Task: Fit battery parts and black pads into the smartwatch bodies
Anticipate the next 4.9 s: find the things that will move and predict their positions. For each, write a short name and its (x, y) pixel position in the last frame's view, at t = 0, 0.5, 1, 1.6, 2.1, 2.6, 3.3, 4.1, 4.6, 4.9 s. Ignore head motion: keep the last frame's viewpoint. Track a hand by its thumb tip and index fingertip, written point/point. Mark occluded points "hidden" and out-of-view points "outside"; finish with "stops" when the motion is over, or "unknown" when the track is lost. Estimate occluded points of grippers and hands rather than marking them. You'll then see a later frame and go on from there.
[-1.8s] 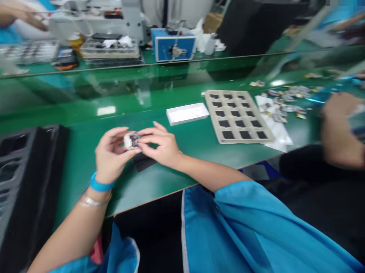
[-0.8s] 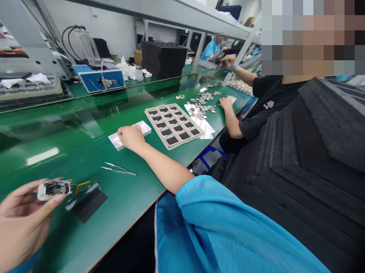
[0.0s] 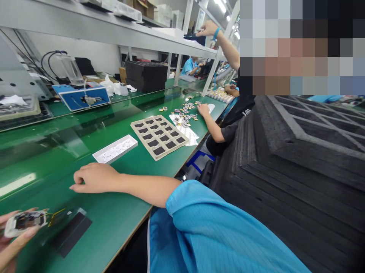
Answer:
white smartwatch body with yellow battery: hidden (19, 232) (31, 227) (34, 224) outside (55, 225) (43, 228) (46, 227) (49, 227) (45, 232)
small black adhesive pad: hidden hidden hidden hidden hidden hidden hidden (75, 218) (54, 226) (49, 228)
right hand: (70, 192)/(84, 187) (40, 213)/(45, 211) (49, 212)/(51, 215) (46, 215)/(52, 219) (36, 229)/(40, 213) (37, 220)/(45, 214) (81, 212)/(78, 219) (79, 215)/(79, 219) (50, 225)/(60, 219) (52, 228)/(61, 219)

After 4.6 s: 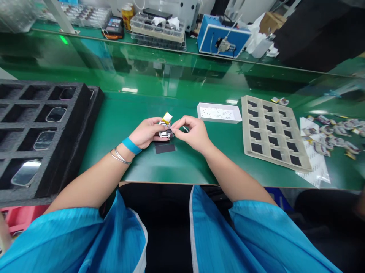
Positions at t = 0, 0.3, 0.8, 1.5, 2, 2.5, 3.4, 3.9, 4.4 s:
left hand: (170, 128)/(170, 123) (172, 129)/(170, 126) (170, 128)/(170, 124) (171, 129)/(171, 125) (170, 130)/(171, 124) (170, 126)/(170, 116) (172, 128)/(172, 117) (173, 128)/(171, 111) (171, 132)/(164, 103)
right hand: (171, 130)/(175, 131) (169, 132)/(174, 131) (166, 131)/(173, 130) (169, 120)/(170, 116) (168, 123)/(166, 123) (166, 128)/(165, 114) (167, 132)/(165, 113) (168, 133)/(165, 115) (170, 135)/(167, 114)

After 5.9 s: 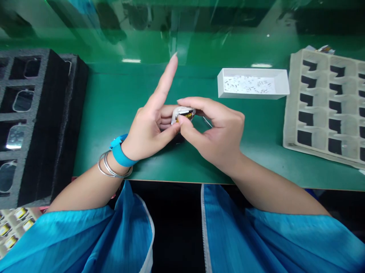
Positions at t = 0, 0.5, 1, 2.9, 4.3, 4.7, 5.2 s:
white smartwatch body with yellow battery: (326, 50) (326, 50) (326, 50) (299, 42) (304, 40) (179, 97) (170, 100)
left hand: (187, 126)/(175, 56) (183, 128)/(176, 65) (186, 130)/(177, 72) unknown
right hand: (184, 116)/(175, 104) (185, 116)/(174, 109) (181, 118)/(172, 114) (290, 49)/(307, 46) (277, 61)/(313, 1) (180, 100)/(183, 79) (182, 106)/(176, 109)

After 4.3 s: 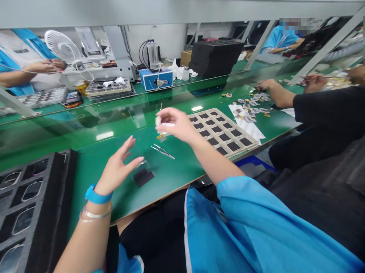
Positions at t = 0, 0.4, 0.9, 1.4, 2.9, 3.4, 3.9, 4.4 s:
white smartwatch body with yellow battery: (160, 124) (136, 146) (129, 149) (129, 149) (131, 151) (132, 151) (134, 152) (138, 157)
left hand: (143, 160)/(134, 138) (141, 156)/(138, 142) (139, 158)/(130, 144) (141, 158)/(130, 145) (136, 154)/(129, 140) (136, 157)/(130, 141) (137, 151)/(134, 144) (139, 153)/(140, 152)
right hand: (157, 129)/(158, 117) (137, 149)/(136, 140) (138, 151)/(137, 153) (138, 152)/(135, 154) (138, 147)/(138, 146) (140, 148)/(142, 150) (140, 148)/(137, 150) (138, 150)/(136, 153)

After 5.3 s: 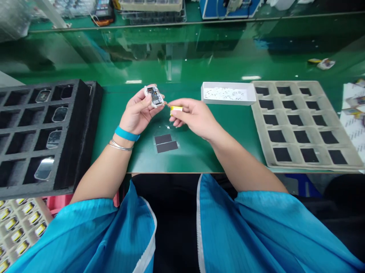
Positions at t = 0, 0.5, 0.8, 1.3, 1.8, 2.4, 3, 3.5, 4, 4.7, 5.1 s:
white smartwatch body with yellow battery: (154, 96) (172, 115) (167, 116) (160, 126) (159, 128) (160, 118) (163, 120) (163, 120) (168, 117) (165, 118) (164, 111)
small black adhesive pad: hidden hidden hidden (170, 136) (169, 135) (167, 109) (164, 120) (163, 120) hidden hidden hidden
left hand: (156, 93)/(156, 85) (173, 116)/(174, 105) (172, 113)/(170, 108) (166, 124)/(168, 119) (165, 126)/(167, 120) (166, 115)/(165, 110) (170, 117)/(169, 112) (170, 116)/(168, 111) (168, 122)/(175, 110) (171, 117)/(172, 111) (166, 108)/(169, 102)
right hand: (166, 111)/(165, 109) (173, 105)/(169, 104) (173, 101)/(169, 94) (171, 136)/(168, 135) (169, 132)/(170, 134) (172, 113)/(177, 114) (167, 121)/(171, 119) (168, 120)/(169, 118) (168, 104)/(173, 108) (165, 111)/(167, 113) (166, 114)/(164, 118)

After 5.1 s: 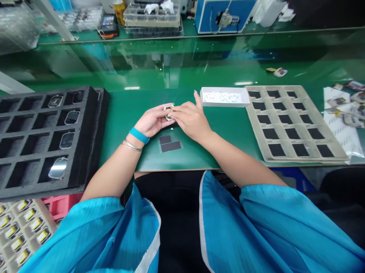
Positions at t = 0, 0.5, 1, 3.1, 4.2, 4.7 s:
white smartwatch body with yellow battery: (169, 113) (174, 112) (162, 103) hidden hidden hidden
white smartwatch body with yellow battery: (280, 72) (280, 72) (280, 72) (270, 39) (169, 105) (169, 108)
left hand: (171, 111)/(173, 106) (181, 115)/(178, 107) (163, 102)/(166, 93) unknown
right hand: (171, 116)/(168, 119) (171, 119)/(171, 104) (182, 104)/(185, 91) (258, 53)/(265, 39) (174, 111)/(173, 112) (175, 113)/(173, 114)

